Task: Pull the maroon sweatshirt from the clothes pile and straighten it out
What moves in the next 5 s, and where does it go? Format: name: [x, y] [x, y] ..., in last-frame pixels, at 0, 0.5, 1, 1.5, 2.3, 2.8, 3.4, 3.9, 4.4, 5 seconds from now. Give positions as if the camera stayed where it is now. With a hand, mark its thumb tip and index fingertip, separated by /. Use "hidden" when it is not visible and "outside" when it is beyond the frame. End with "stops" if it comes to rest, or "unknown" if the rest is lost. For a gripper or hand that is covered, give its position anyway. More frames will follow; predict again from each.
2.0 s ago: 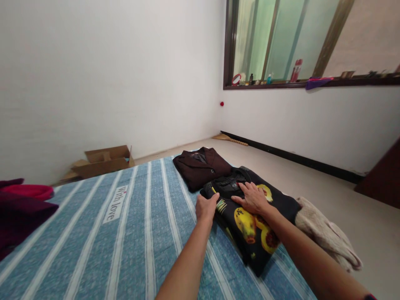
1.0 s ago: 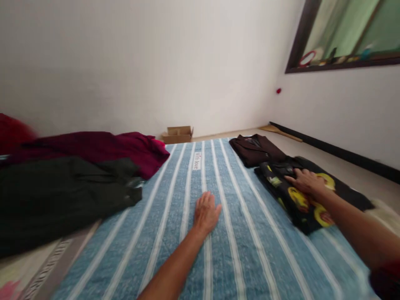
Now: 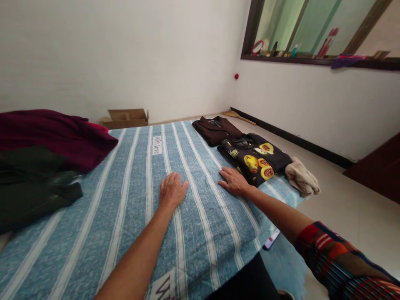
left hand: [185, 182]/[181, 176] [183, 186]/[181, 181] [183, 188]/[181, 183] [184, 190]/[181, 186] [185, 193]/[182, 189] [184, 195]/[182, 188] [181, 194]/[180, 188] [116, 175]/[117, 173] [59, 174]/[45, 158] [47, 179]/[36, 174]
right hand: [219, 183]/[219, 174] [218, 184]/[218, 176] [218, 185]/[218, 178] [218, 185]/[219, 179] [203, 180]/[203, 179] [183, 178]/[182, 174] [185, 179]/[185, 175] [182, 176]/[186, 172] stops

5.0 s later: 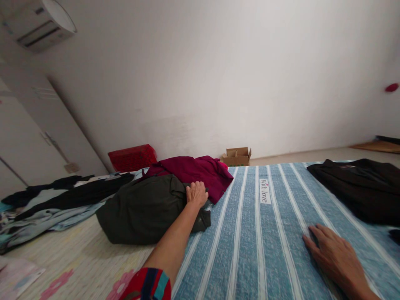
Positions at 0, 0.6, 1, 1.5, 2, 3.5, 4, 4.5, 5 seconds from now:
maroon sweatshirt: [195, 171] [195, 171] [194, 171] [195, 171] [213, 199] [255, 229] [254, 240] [252, 241] [248, 246]
left hand: [206, 193]/[203, 187] [201, 187]/[200, 191] [203, 181]/[201, 184] [206, 179]/[205, 176] [222, 219]/[226, 209] [265, 194]/[264, 187] [257, 207]/[258, 209] [268, 246]/[268, 237] [257, 231]/[260, 228]
right hand: [307, 237]/[310, 229] [308, 238]/[310, 231] [308, 238]/[310, 230] [307, 237]/[309, 229] [307, 235]/[310, 228] [308, 233]/[310, 226] [305, 221]/[302, 218] [275, 250]/[269, 232] [268, 260]/[264, 244]

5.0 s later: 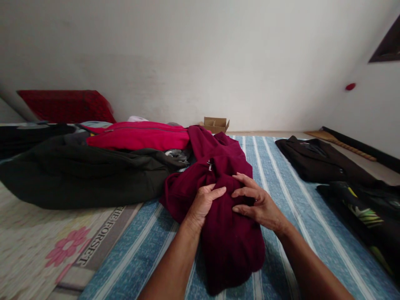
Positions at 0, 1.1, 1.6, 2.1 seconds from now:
left hand: [227, 189]/[230, 187] [227, 190]/[230, 186] [226, 192]/[229, 186] [232, 200]/[234, 191]
right hand: [234, 211]/[232, 199] [238, 200]/[238, 207] outside [301, 297]/[290, 281]

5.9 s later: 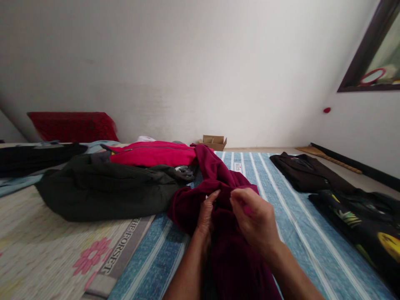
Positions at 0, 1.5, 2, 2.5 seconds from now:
maroon sweatshirt: [224, 212] [225, 214] [226, 218] [227, 220]
right hand: [236, 203]/[229, 202] [234, 200]/[229, 202] outside unknown

